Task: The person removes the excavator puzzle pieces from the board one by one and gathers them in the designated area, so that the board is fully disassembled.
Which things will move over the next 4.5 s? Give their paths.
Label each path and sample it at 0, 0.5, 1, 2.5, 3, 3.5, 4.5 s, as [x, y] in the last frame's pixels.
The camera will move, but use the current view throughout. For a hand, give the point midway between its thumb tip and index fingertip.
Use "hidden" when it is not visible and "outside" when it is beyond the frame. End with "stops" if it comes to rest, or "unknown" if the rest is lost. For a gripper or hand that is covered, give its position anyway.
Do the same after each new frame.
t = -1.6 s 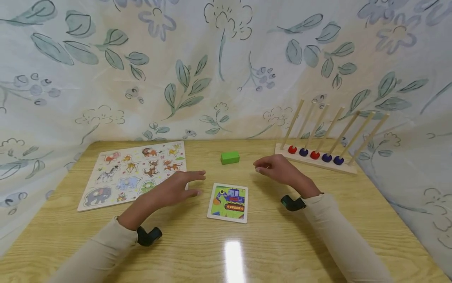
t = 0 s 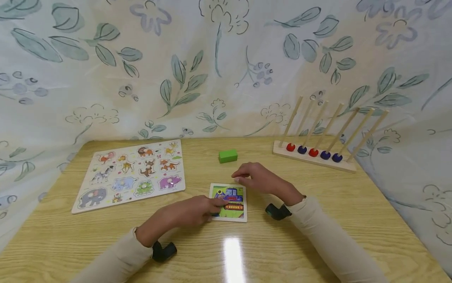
right hand: [235, 180] [223, 188] [219, 187] [217, 188] [218, 189] [220, 187] [225, 185]

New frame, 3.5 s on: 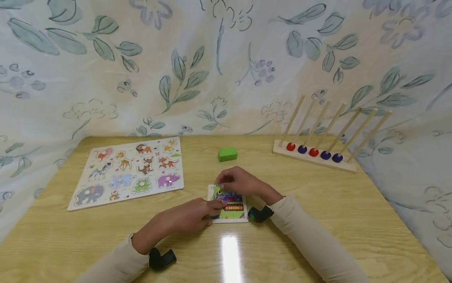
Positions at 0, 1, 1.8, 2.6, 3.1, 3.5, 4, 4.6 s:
green puzzle piece with excavator arm: [219, 190] [224, 191] [243, 183] [253, 180] [255, 181] [253, 181] [253, 181] hidden
right hand: [219, 186] [224, 185] [245, 178] [256, 176] [258, 177] [257, 172] [247, 174] [237, 179]

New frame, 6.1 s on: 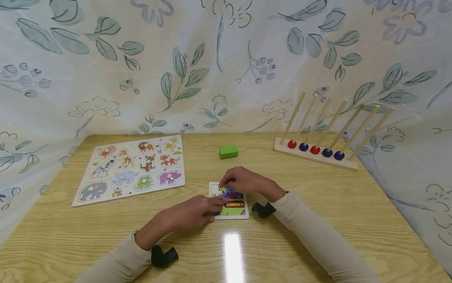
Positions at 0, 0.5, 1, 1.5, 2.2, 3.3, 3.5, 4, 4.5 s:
puzzle piece with blue excavator cab: [227, 189] [226, 190] [226, 189] [228, 189] [228, 188] [230, 189] [229, 191] [231, 192] [240, 186]
right hand: [224, 186] [224, 188] [225, 188] [227, 187] [228, 187] [232, 186] [230, 188] [231, 188] [240, 180]

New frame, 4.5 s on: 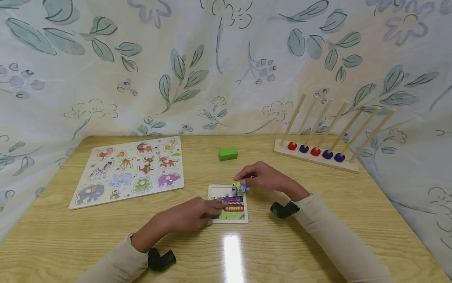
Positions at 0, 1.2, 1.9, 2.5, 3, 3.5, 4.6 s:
puzzle piece with blue excavator cab: [239, 188] [265, 181] [267, 180] [267, 181] hidden hidden hidden
right hand: [240, 182] [266, 177] [266, 176] [266, 173] [252, 179] [244, 186] [235, 191]

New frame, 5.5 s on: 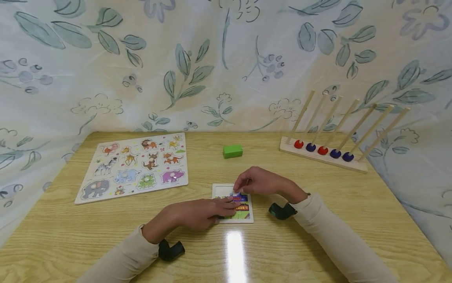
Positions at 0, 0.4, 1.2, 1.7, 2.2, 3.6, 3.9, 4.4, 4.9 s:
green and blue corner puzzle piece: [243, 193] [243, 192] [243, 190] [242, 190] [242, 190] [269, 180] [276, 177] [281, 179] [285, 179]
right hand: [239, 192] [239, 190] [241, 186] [240, 187] [240, 188] [270, 176] [277, 173] [282, 175] [287, 175]

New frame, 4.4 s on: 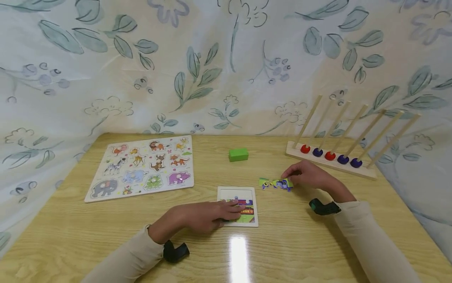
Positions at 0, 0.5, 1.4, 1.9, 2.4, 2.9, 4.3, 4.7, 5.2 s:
left hand: [234, 218] [234, 218] [234, 219] [233, 220] [232, 218] [221, 206] stops
right hand: [288, 179] [293, 179] [289, 177] [277, 181] [266, 188] [254, 191] [230, 199] stops

